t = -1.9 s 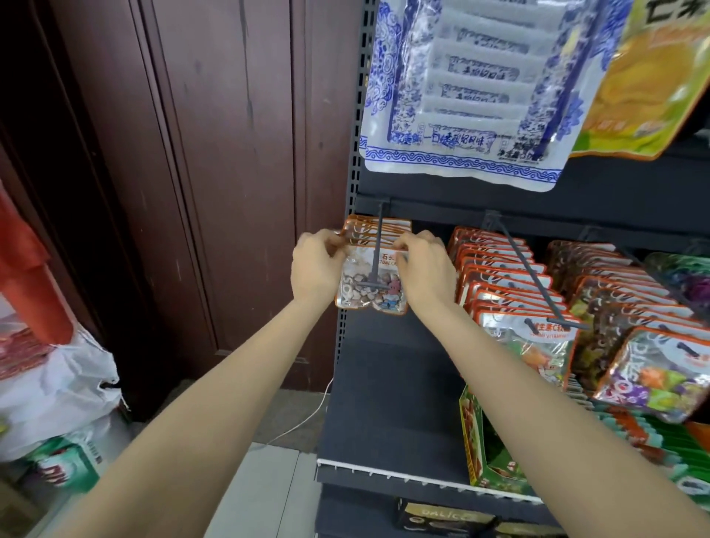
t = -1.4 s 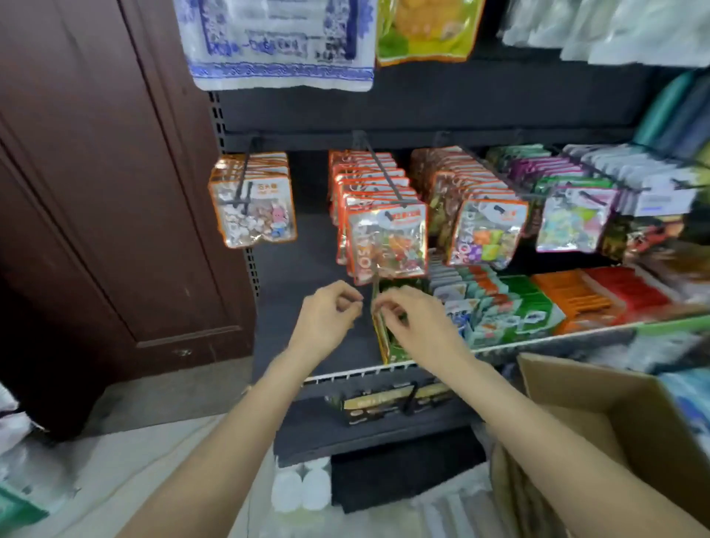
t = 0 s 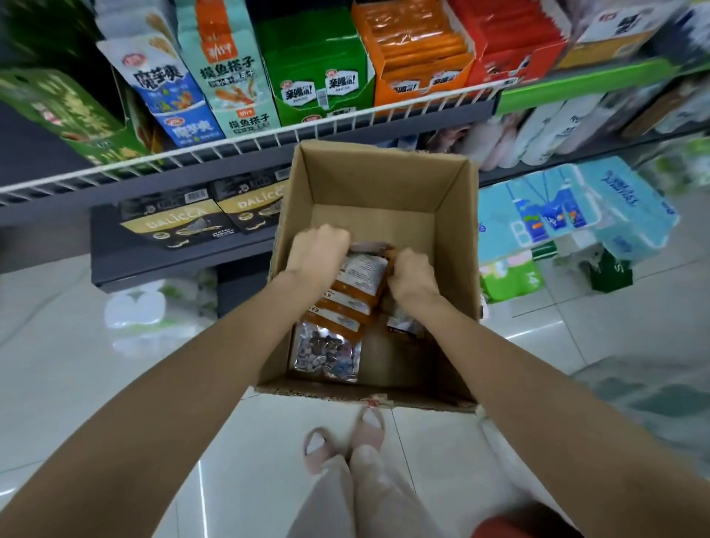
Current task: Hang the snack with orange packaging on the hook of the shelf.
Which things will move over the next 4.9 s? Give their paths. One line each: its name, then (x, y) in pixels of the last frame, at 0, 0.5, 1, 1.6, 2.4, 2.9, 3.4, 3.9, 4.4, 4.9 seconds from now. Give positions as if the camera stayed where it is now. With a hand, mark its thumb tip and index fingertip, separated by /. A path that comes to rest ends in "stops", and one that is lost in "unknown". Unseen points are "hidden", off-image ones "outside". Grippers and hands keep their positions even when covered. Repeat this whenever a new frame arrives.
orange-edged stone candy packet: (364, 253) (247, 135) outside outside outside outside hidden hidden hidden hidden
orange-edged stone candy packet: (404, 318) (347, 164) outside outside outside outside outside outside stops
orange-edged stone candy packet: (346, 302) (346, 302) (346, 302) (346, 302) (346, 302) (346, 302) (346, 302) (346, 302) (346, 302) (357, 278)
orange-edged stone candy packet: (359, 276) (359, 276) (359, 276) (359, 276) (359, 276) (359, 276) (359, 276) (359, 276) (359, 276) (361, 250)
left hand: (332, 242)/(340, 241) (206, 73)/(210, 85) unknown
right hand: (397, 272)/(400, 266) (333, 100)/(324, 107) unknown

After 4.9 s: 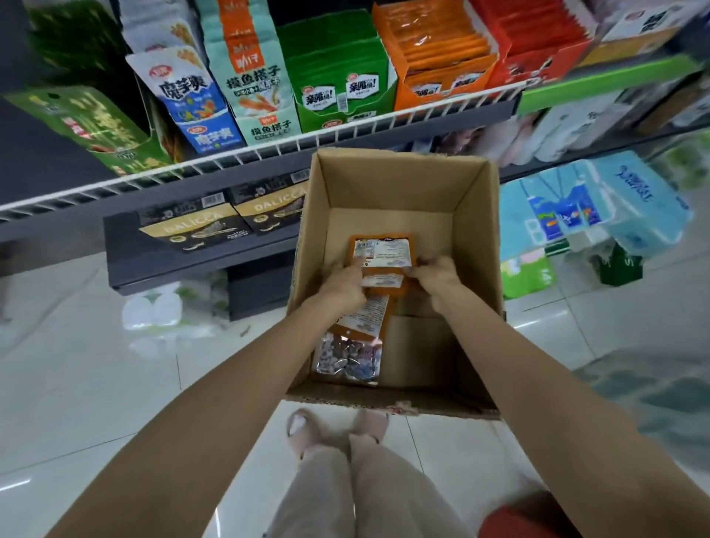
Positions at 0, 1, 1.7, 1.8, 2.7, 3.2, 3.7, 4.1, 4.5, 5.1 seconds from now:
orange-edged stone candy packet: (379, 283) outside outside outside outside outside outside outside hidden hidden
orange-edged stone candy packet: (382, 254) hidden outside outside outside outside outside outside outside outside
left hand: (363, 299)/(365, 266) outside outside outside outside outside outside outside outside (135, 185)/(153, 169)
right hand: (400, 273)/(411, 264) (60, 28)/(67, 77) unknown

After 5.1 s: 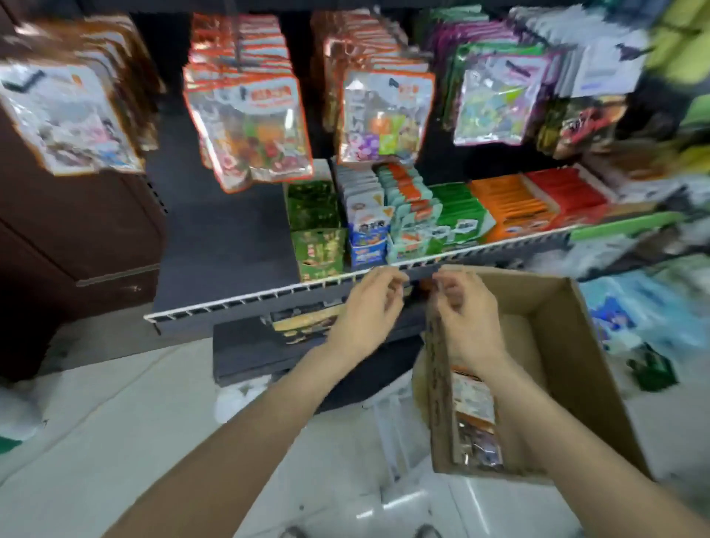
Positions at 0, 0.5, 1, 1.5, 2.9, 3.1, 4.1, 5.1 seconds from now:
orange-edged stone candy packet: (473, 399) (481, 393) (508, 344) (523, 305) outside outside outside (43, 110)
orange-edged stone candy packet: (479, 444) (479, 444) (520, 391) (556, 290) outside outside hidden hidden
left hand: (392, 287)/(400, 277) (484, 412)/(470, 380) (499, 381)/(493, 342) (506, 275)/(500, 269) outside outside outside (70, 123)/(5, 49)
right hand: (436, 294)/(428, 276) (500, 396)/(495, 401) (515, 355)/(522, 354) (540, 255)/(536, 260) (43, 65)/(40, 66) (57, 67)/(54, 72) (41, 70)/(45, 64) (64, 96)/(78, 29)

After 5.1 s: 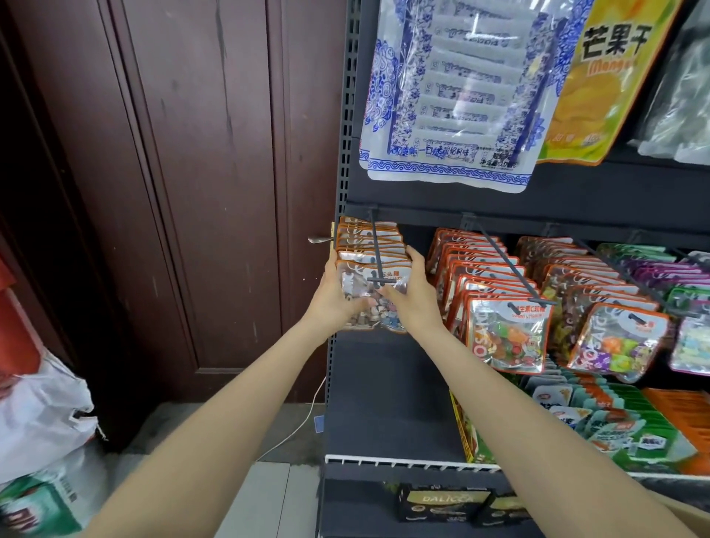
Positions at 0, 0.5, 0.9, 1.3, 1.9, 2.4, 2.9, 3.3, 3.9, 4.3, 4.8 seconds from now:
left hand: (375, 301)/(354, 252) (346, 243)/(347, 228) (362, 253)/(363, 237) (360, 242)/(356, 243) (354, 226)/(351, 221) (393, 220)/(397, 222) (501, 341)/(488, 262) (487, 333)/(483, 261) (476, 247)/(458, 237) (466, 239)/(457, 222) (467, 248)/(460, 229)
right hand: (381, 285)/(402, 247) (394, 238)/(397, 222) (383, 247)/(384, 233) (392, 242)/(389, 252) (376, 230)/(376, 224) (418, 228)/(409, 230) (531, 322)/(515, 269) (502, 327)/(507, 261) (500, 252)/(499, 239) (482, 239)/(480, 230) (484, 246)/(481, 234)

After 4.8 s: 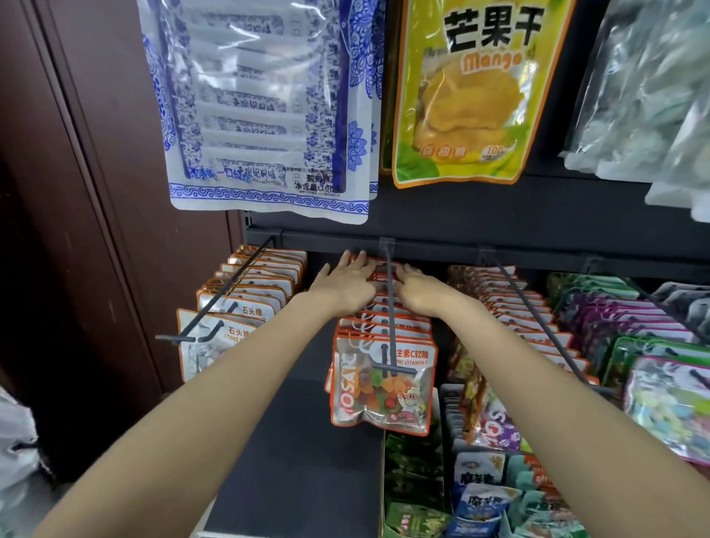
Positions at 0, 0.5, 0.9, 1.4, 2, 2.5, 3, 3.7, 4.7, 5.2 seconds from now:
left hand: (374, 281)/(374, 257) (371, 291)/(374, 273) (375, 312)/(378, 288) (377, 317)/(383, 295) (368, 347)/(372, 304) (365, 321)/(369, 300) (368, 340)/(373, 299) (391, 296)/(406, 280) (530, 374)/(506, 309) (496, 335)/(482, 306)
right hand: (391, 279)/(397, 264) (395, 296)/(396, 275) (400, 312)/(401, 293) (400, 320)/(395, 297) (404, 339)/(399, 316) (404, 329)/(404, 304) (405, 351)/(401, 301) (467, 309)/(449, 290) (542, 403)/(532, 315) (533, 340)/(523, 307)

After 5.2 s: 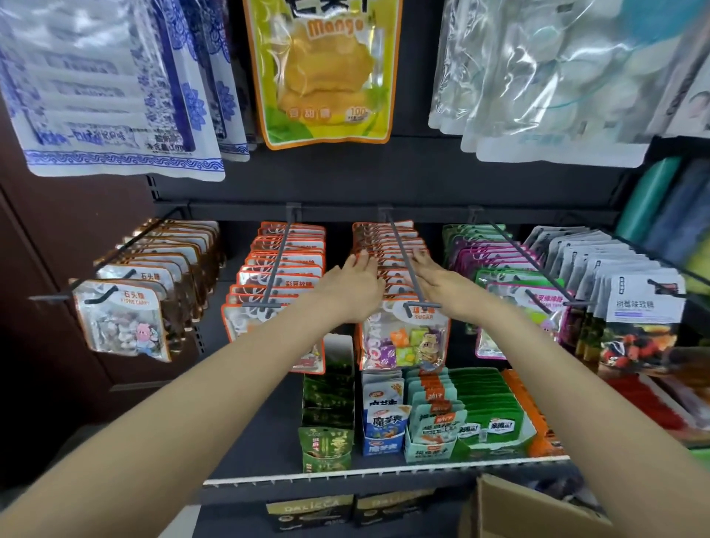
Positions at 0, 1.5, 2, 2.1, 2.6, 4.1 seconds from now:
left hand: (376, 278)/(370, 256) (386, 255)/(377, 242) (434, 261)/(447, 248) (489, 274)/(504, 261) (528, 346)/(481, 268) (492, 251)/(477, 232)
right hand: (409, 279)/(406, 254) (413, 262)/(413, 244) (507, 283)/(486, 266) (559, 288)/(532, 269) (542, 339)/(562, 276) (514, 254)/(509, 232)

